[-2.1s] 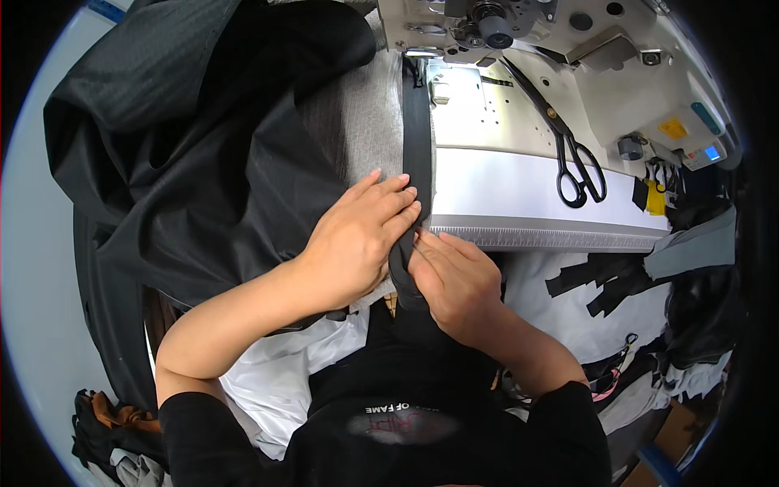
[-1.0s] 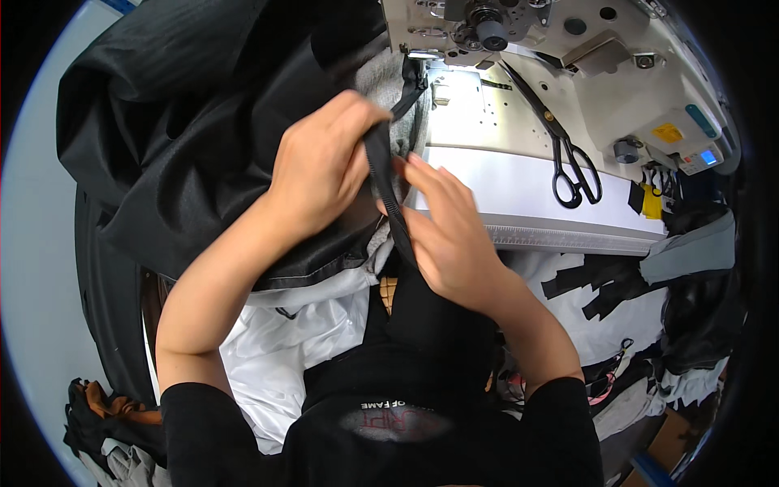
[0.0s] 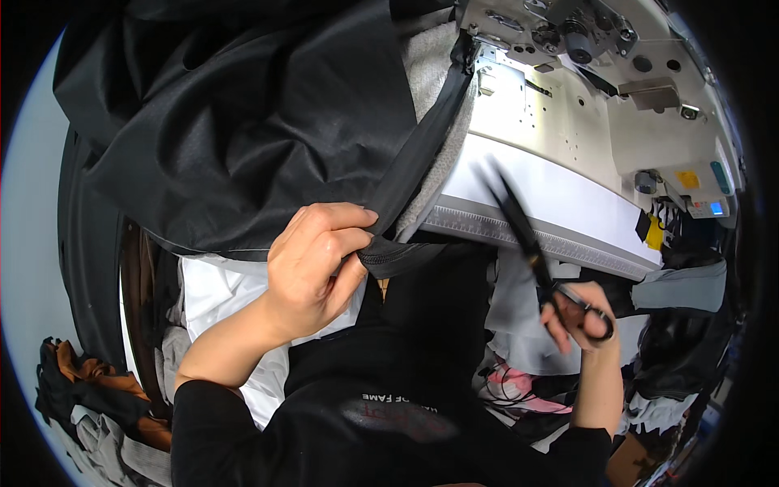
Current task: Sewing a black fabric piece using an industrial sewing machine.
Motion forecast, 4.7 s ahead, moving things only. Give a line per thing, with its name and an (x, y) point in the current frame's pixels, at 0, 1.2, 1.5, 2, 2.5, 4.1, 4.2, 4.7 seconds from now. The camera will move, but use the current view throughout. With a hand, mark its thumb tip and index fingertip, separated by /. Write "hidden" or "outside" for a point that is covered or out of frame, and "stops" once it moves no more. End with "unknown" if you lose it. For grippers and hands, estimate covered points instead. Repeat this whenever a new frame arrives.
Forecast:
black zipper tape: (425, 144) (463, 148) stops
long black zipper tape length: (402, 258) (339, 279) (331, 305) (509, 236) (539, 401) (622, 340) (624, 344) (677, 367)
large black tailor's scissors: (536, 258) (598, 187) (604, 153) stops
left hand: (361, 248)/(365, 238) (325, 275)/(301, 270) (324, 372)/(278, 351) (440, 462)/(511, 306) (501, 360)/(547, 333) (474, 362)/(513, 323) (468, 362)/(507, 324) (458, 348)/(484, 314)
right hand: (596, 322)/(544, 316) (593, 239)/(601, 207) (530, 293)/(520, 276) (491, 266)/(500, 254) (587, 447)/(562, 460) (636, 349)/(654, 331) (626, 349)/(639, 332) (636, 239)/(642, 234)

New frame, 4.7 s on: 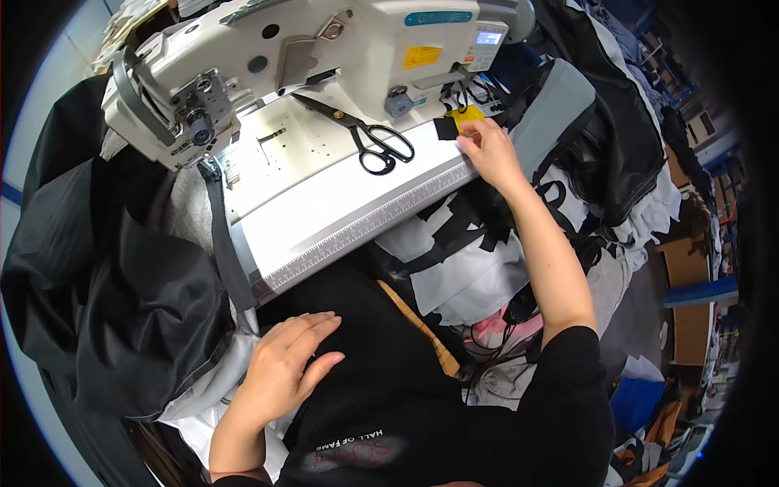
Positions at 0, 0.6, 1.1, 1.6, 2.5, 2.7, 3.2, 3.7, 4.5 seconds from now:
black zipper tape: (223, 243) (223, 243) (223, 243) (223, 243) (223, 243) (223, 243) (222, 225) (221, 218) (217, 214)
small black fabric square: (446, 128) (450, 124) (433, 125) (437, 113) (258, 185) stops
left hand: (343, 361)/(336, 324) (301, 356)/(286, 325) (281, 349)/(267, 322) (271, 342)/(255, 315) (240, 294)/(246, 258) (229, 294)/(232, 264) (220, 300)/(229, 272) (224, 273)/(227, 262) (221, 259)/(221, 257)
right hand: (460, 140)/(464, 130) (448, 130)/(458, 117) (435, 125)/(441, 113) (431, 117)/(437, 107) (502, 116)/(497, 105) (495, 110)/(497, 102) (486, 112)/(501, 108) (489, 108)/(503, 111) (487, 98)/(483, 91)

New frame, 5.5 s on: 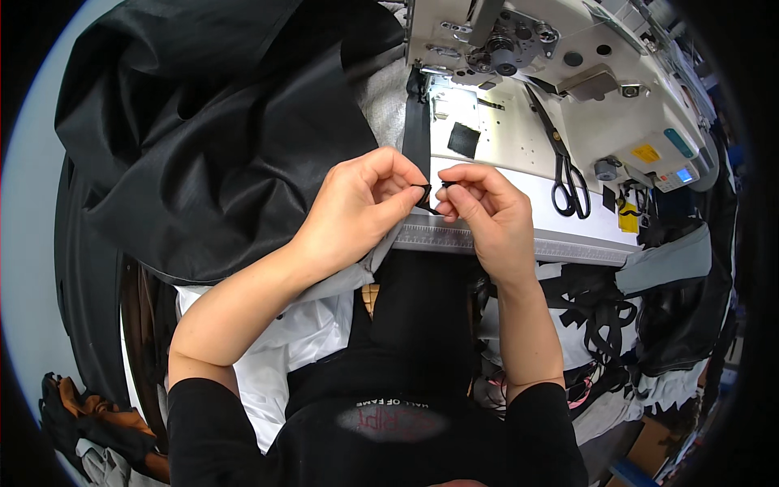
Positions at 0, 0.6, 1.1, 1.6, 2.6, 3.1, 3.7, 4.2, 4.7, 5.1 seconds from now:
black zipper tape: (417, 144) (416, 145) (418, 143) (418, 140) (427, 143) (427, 137) (428, 136) (430, 135) (440, 132) (422, 156)
small black zipper slider: (446, 185) (437, 195) (442, 194) (438, 196) (406, 193) (410, 193) (414, 195) (422, 181) (424, 176) (408, 99)
left hand: (419, 195)/(417, 192) (421, 198)/(418, 185) (422, 202)/(417, 184) (411, 196)/(425, 178) (396, 188)/(406, 167) (401, 192)/(413, 170) (403, 191)/(415, 178) (422, 194)/(412, 175) (408, 176)/(396, 173) (400, 106)/(390, 108)
right hand: (449, 191)/(438, 175) (440, 204)/(439, 185) (439, 200)/(444, 169) (434, 208)/(445, 179) (421, 197)/(425, 187) (426, 190)/(428, 184) (421, 194)/(425, 185) (427, 189)/(437, 192) (438, 195)/(452, 201) (414, 223)/(424, 223)

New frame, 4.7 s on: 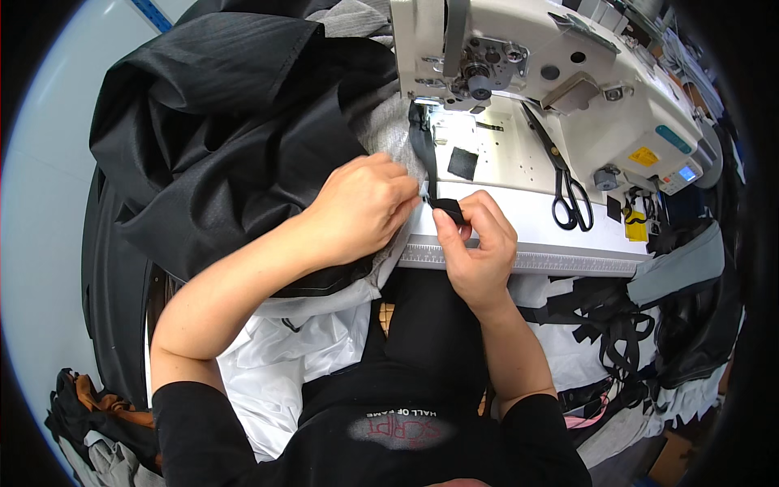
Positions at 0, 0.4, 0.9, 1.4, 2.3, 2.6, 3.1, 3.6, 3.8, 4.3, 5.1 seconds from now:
large black fabric piece with gray lining: (241, 146) (241, 146) (241, 146) (236, 178) (242, 150) (253, 113) (255, 125) (256, 121) (258, 120) (262, 131) (251, 124)
black zipper tape: (426, 158) (415, 181) (411, 179) (402, 179) (409, 168) (425, 175) (425, 162) (425, 159) (428, 156) (423, 159) (415, 131)
small black zipper slider: (424, 198) (414, 127) (413, 102) hidden hidden hidden hidden hidden hidden hidden hidden
left hand: (410, 200)/(398, 197) (406, 134)/(398, 136) (406, 98)/(399, 102) (374, 242)/(374, 225) (395, 224)/(347, 195) (383, 193)/(399, 187) (395, 207)/(432, 182) (388, 224)/(425, 189) (402, 209)/(413, 191) (404, 235)/(413, 221) (417, 170)/(424, 156)
right hand: (436, 215)/(449, 220) (417, 242)/(426, 242) (415, 242)/(422, 242) (404, 230)/(414, 224) (408, 225)/(414, 225) (418, 231)/(434, 233) (421, 257)/(422, 251) (416, 254)/(423, 251) (415, 257)/(421, 255) (423, 257)/(426, 256) (432, 185)/(433, 185)

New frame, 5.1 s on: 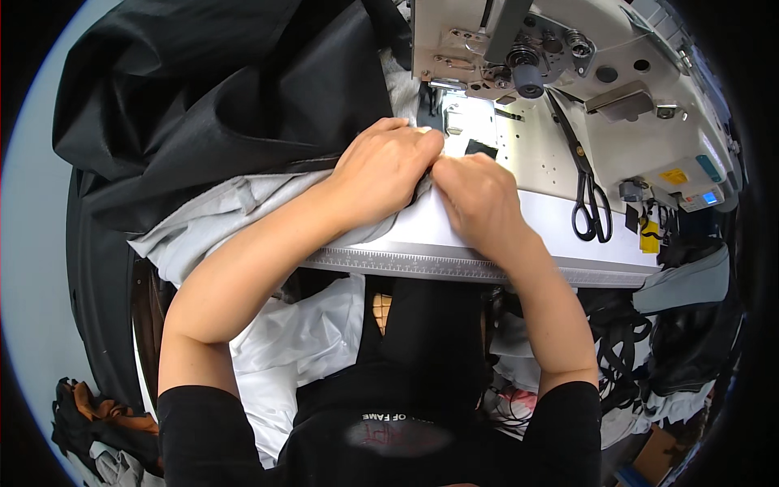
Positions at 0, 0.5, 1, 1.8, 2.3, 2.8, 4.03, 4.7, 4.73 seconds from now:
large black fabric piece with gray lining: (225, 110) (230, 109) (227, 106) (240, 106) (238, 112) (237, 115) (240, 116) stops
black zipper tape: (428, 119) (431, 140) (437, 142) (440, 157) (440, 157) (440, 157) (439, 150) (431, 141) (431, 141)
small black fabric square: (481, 150) (481, 150) (481, 150) (474, 158) (454, 262) (426, 162) (434, 172) (441, 167) (440, 167)
left hand: (426, 164)/(435, 147) (377, 237)/(388, 192) (402, 216)/(407, 187) (395, 213)/(420, 188) (396, 212)/(406, 194) (399, 213)/(418, 187) (398, 212)/(419, 183) (397, 213)/(410, 192) (396, 212)/(411, 190)
right hand: (444, 183)/(445, 184) (438, 182)/(446, 179) (436, 199)/(434, 189) (478, 169)/(473, 143) (453, 274)/(439, 263) (452, 173)/(449, 160) (480, 192)/(472, 171) (456, 204)/(446, 192) (456, 204)/(446, 193)

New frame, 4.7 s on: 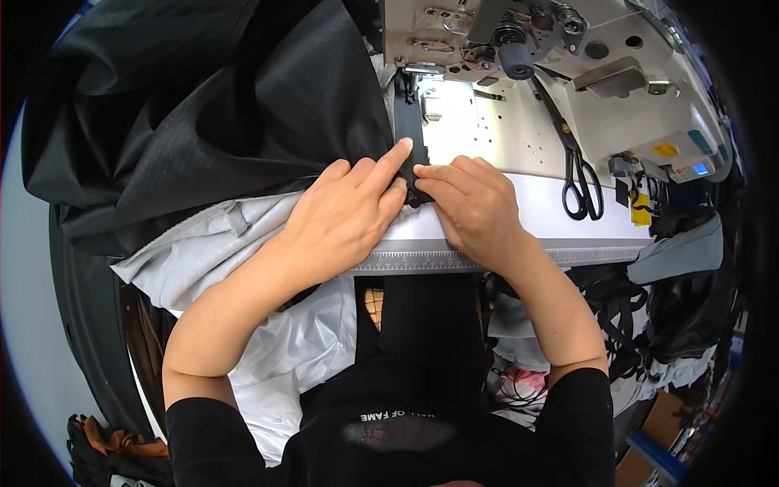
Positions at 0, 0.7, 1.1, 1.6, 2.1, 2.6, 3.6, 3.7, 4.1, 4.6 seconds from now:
large black fabric piece with gray lining: (204, 122) (196, 96) (195, 89) (197, 85) (199, 86) (200, 81) (195, 85) (195, 84) (189, 76) (181, 87)
black zipper tape: (409, 131) (408, 112) (409, 109) (409, 108) (408, 108) (409, 104) (419, 103) (419, 102) (420, 97) (423, 92)
small black fabric square: (421, 157) (415, 117) (413, 120) (418, 115) (417, 115) hidden hidden hidden hidden hidden
left hand: (378, 209)/(392, 184) (369, 166)/(396, 134) (381, 162)/(406, 138) (383, 162)/(391, 147) (369, 171)/(399, 141) (390, 156)/(401, 135) (392, 131)/(395, 115) (390, 129)/(394, 113) (387, 128)/(394, 112) (392, 118)/(401, 105)
right hand: (441, 194)/(429, 183) (427, 149)/(419, 139) (429, 123)/(429, 123) (425, 146)/(419, 132) (428, 169)/(417, 147) (429, 161)/(422, 140) (450, 152)/(429, 123) (450, 152)/(431, 127) (441, 153)/(442, 151) (460, 147)/(458, 146)

